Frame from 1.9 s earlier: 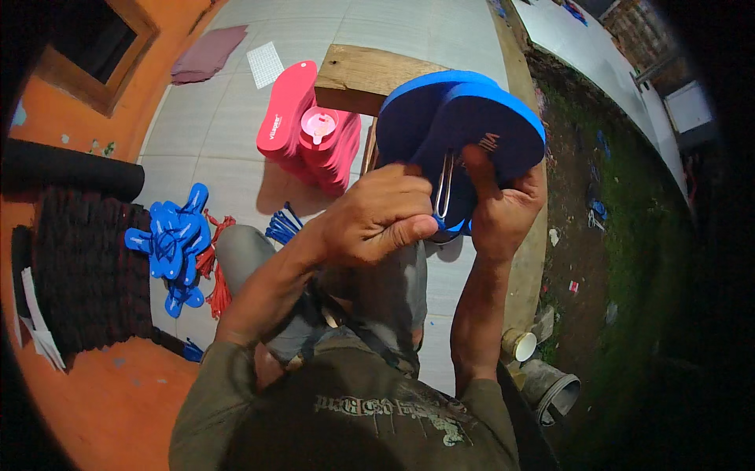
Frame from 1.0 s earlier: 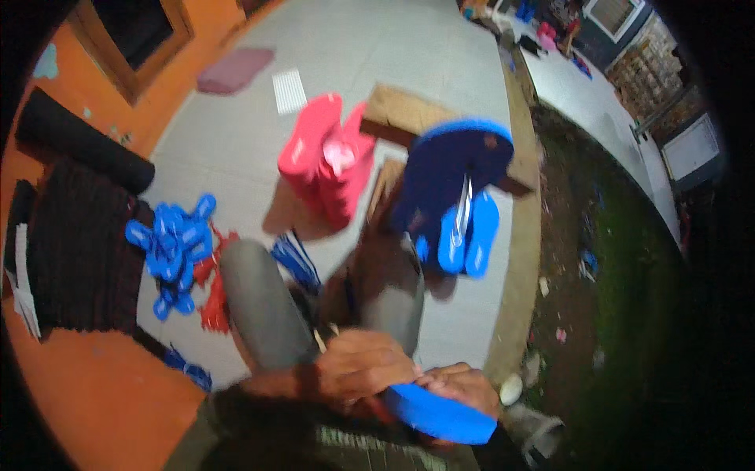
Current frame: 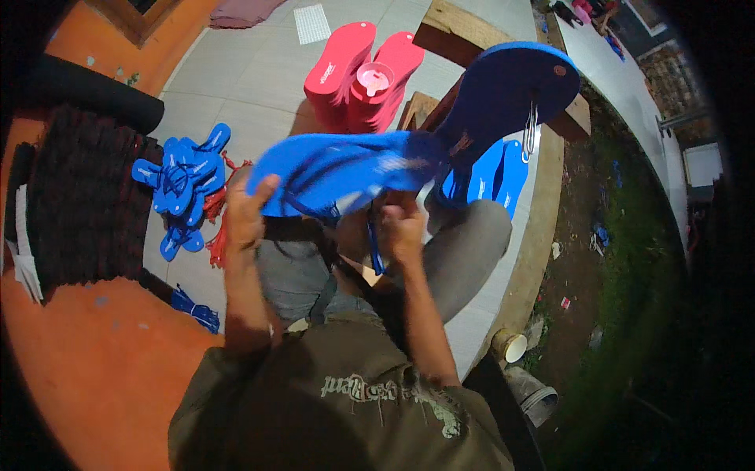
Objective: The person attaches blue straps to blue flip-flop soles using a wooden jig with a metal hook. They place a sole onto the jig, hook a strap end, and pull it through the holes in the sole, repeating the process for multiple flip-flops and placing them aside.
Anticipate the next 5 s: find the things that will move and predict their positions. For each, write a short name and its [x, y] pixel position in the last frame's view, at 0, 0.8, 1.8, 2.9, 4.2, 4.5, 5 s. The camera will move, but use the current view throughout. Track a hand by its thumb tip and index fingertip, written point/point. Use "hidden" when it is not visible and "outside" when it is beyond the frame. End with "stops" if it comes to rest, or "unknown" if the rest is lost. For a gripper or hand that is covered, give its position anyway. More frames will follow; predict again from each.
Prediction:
blue flip-flop: [344, 172] [366, 244] [375, 251] stops
blue flip-flop sole: [501, 104] [501, 104] [502, 92] [518, 170] [453, 213] [493, 256] [509, 221]
blue flip-flop strap: [375, 245] [413, 232] [512, 157] hidden [368, 317] [477, 195] [484, 178]
left hand: [277, 175]/[277, 163] [355, 217]/[349, 210] [510, 165]/[507, 151] [526, 173]/[514, 144] [445, 231]/[442, 201] [481, 257]/[504, 235] [498, 223]/[514, 196]
right hand: [383, 206]/[389, 189] [408, 244]/[394, 240] [543, 70]/[550, 66] [533, 153]/[529, 147] [475, 252]/[493, 214] [517, 277]/[524, 244] [532, 236]/[531, 206]

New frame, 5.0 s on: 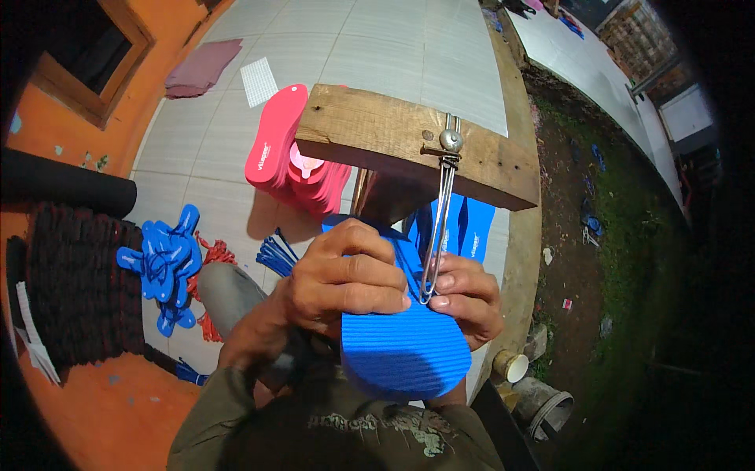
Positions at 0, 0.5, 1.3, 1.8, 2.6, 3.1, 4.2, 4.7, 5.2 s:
blue flip-flop sole: [399, 324] [420, 160] [421, 175] [421, 175] [421, 175] [421, 175] [425, 175] [422, 187] [385, 436]
blue flip-flop strap: [401, 253] [369, 291] [378, 283] [368, 267] [380, 271] [372, 269] [375, 291] [403, 296] [376, 366]
left hand: [391, 324]/[402, 299] [363, 196]/[328, 194] [373, 280]/[375, 264] [290, 306]/[314, 298] [268, 239]/[300, 256] [241, 203]/[273, 229] [472, 126]/[438, 109] [474, 148]/[430, 137] [392, 384]/[401, 335]
right hand: [432, 332]/[434, 295] [421, 233]/[425, 234] [366, 323]/[369, 307] [453, 319]/[458, 311] [454, 328]/[449, 317] [457, 313]/[460, 306] [453, 289]/[413, 285] [448, 266]/[423, 283] [468, 233]/[461, 213]

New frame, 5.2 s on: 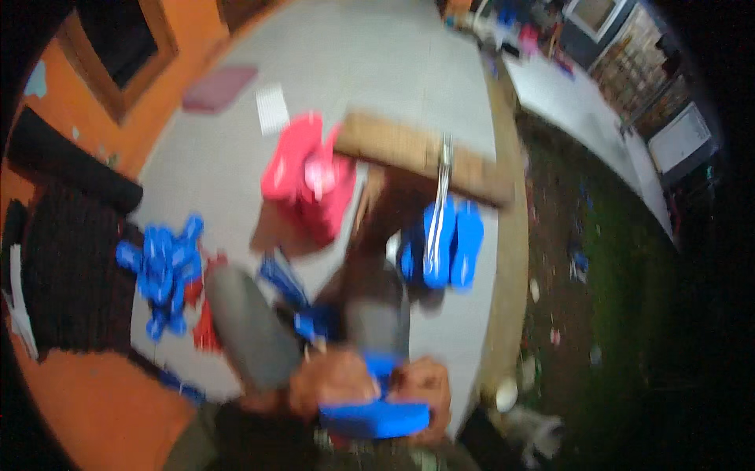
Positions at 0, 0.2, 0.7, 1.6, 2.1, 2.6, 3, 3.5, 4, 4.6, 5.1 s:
blue flip-flop sole: [377, 406] [400, 317] [423, 286] [440, 234] [429, 238] [440, 181] [438, 178] [441, 177] [442, 225] [406, 329] [376, 283]
blue flip-flop strap: [369, 309] [360, 336] [344, 287] [395, 290] [375, 275] [380, 181] [351, 220] [406, 247] [404, 276] [385, 369] [352, 302]
left hand: [385, 314]/[390, 277] [374, 326]/[387, 297] [394, 284]/[397, 257] [415, 233]/[400, 223] [402, 230]/[394, 220] [407, 153]/[395, 153] [318, 188]/[327, 182] [406, 258]/[380, 246] [411, 191]/[413, 183] [374, 305]/[382, 278] [315, 287]/[316, 255]
right hand: [440, 189]/[434, 177] [398, 307]/[400, 291] [422, 281]/[441, 274] [428, 226]/[454, 191] [417, 237]/[450, 210] [435, 171]/[460, 157] [438, 163]/[459, 145] [444, 169]/[460, 149] [435, 228]/[444, 207] [397, 319]/[408, 298] [448, 277]/[447, 254]

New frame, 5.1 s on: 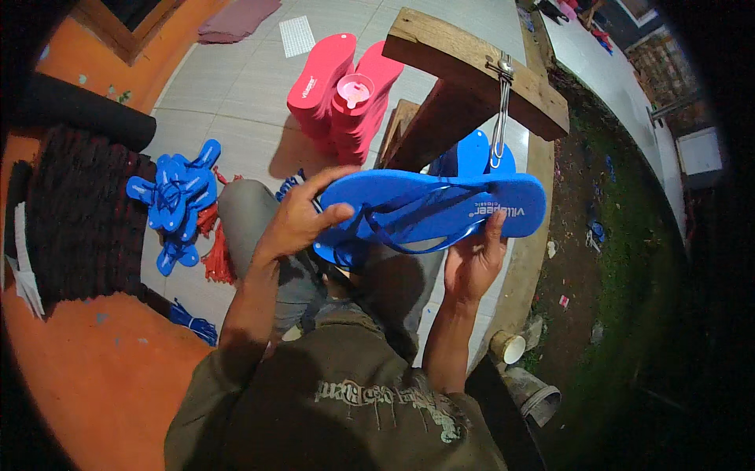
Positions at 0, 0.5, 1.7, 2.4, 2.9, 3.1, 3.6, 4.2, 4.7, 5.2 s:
blue flip-flop: [336, 253] [368, 249] [377, 280] [168, 197] stops
blue flip-flop sole: [427, 210] [241, 169] [376, 276] [178, 188] stops
blue flip-flop strap: [395, 230] [211, 179] [369, 268] hidden hidden hidden hidden hidden hidden hidden
blue flip-flop sole: hidden [463, 167] [463, 167] [474, 175] [401, 231] [435, 214] [477, 170] [476, 159] [482, 153] [478, 101]
left hand: [359, 208]/[359, 176] [177, 187]/[177, 169] [351, 249]/[361, 244] [165, 214]/[169, 209] [394, 224]/[392, 211] [424, 224]/[426, 200] [451, 193]/[464, 173] [481, 168]/[451, 121] [482, 163]/[479, 126] [490, 86]/[444, 21]
right hand: [499, 216]/[497, 194] [326, 235]/[330, 218] [399, 281]/[406, 258] [462, 192]/[487, 191] [430, 235]/[453, 203] [448, 223]/[456, 202] [494, 208]/[507, 200] [485, 161]/[520, 129] [489, 169]/[511, 142] [503, 97]/[558, 93]

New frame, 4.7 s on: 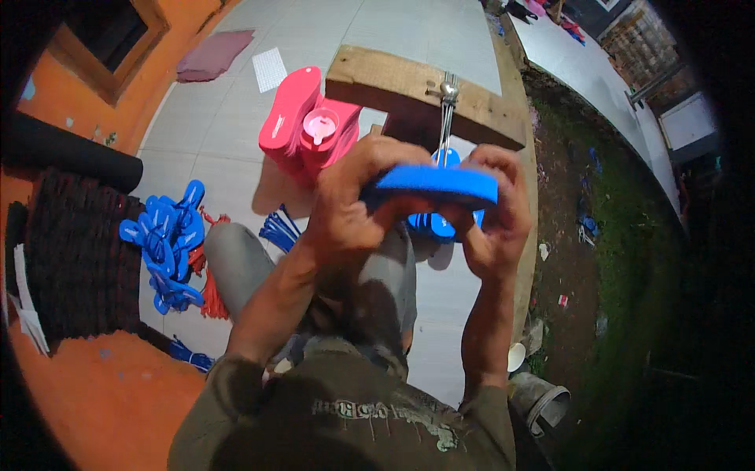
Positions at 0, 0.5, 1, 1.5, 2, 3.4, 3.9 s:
blue flip-flop sole: [431, 191] [429, 139] [418, 111] stops
blue flip-flop sole: hidden hidden [479, 196] [412, 289] [418, 282] [438, 144] [438, 144]
blue flip-flop strap: hidden hidden hidden hidden hidden [284, 239] [301, 231]
left hand: [428, 203]/[420, 167] [440, 116]/[380, 58] [346, 241]/[330, 231] [386, 268]/[382, 255] [391, 257]/[409, 238] [309, 249]/[306, 248] [308, 233]/[307, 217]
right hand: [439, 206]/[460, 175] [456, 124]/[514, 111] [464, 216]/[491, 213] [416, 286]/[433, 258] [439, 270]/[437, 254] [400, 240]/[400, 241] [322, 234]/[332, 220]

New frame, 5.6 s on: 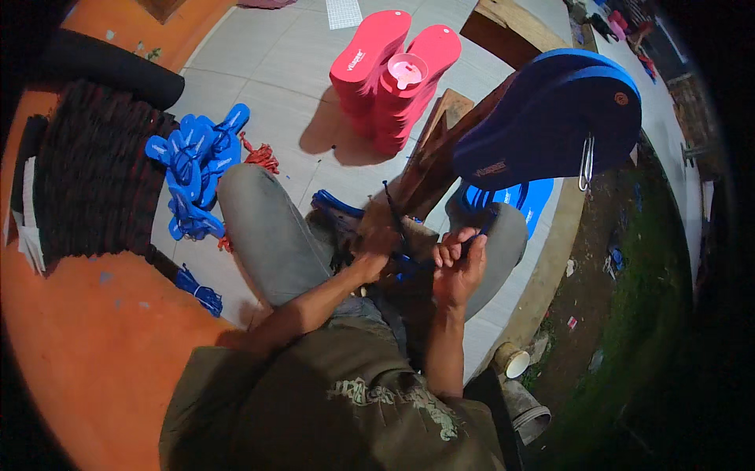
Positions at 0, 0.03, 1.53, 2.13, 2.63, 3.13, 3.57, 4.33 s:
blue flip-flop strap: [415, 259] [415, 260] [434, 283] [431, 255] [410, 251] [418, 244] [422, 245] [424, 239]
tied bundle of blue straps: [198, 291] [198, 291] [198, 291] [198, 291] [198, 291] [217, 293] [165, 209] [350, 174]
left hand: [392, 262]/[400, 240] [394, 258]/[401, 238] [433, 227]/[431, 224] [200, 216]/[209, 217] [245, 290]/[248, 293] [229, 288]/[235, 285] [172, 239]/[183, 224] [415, 247]/[412, 233]
right hand: [485, 240]/[463, 242] [484, 241]/[461, 243] [451, 227]/[444, 232] [438, 243]/[432, 246] [411, 257]/[408, 261] [419, 255]/[415, 257] [424, 252]/[418, 253] [451, 227]/[443, 227]

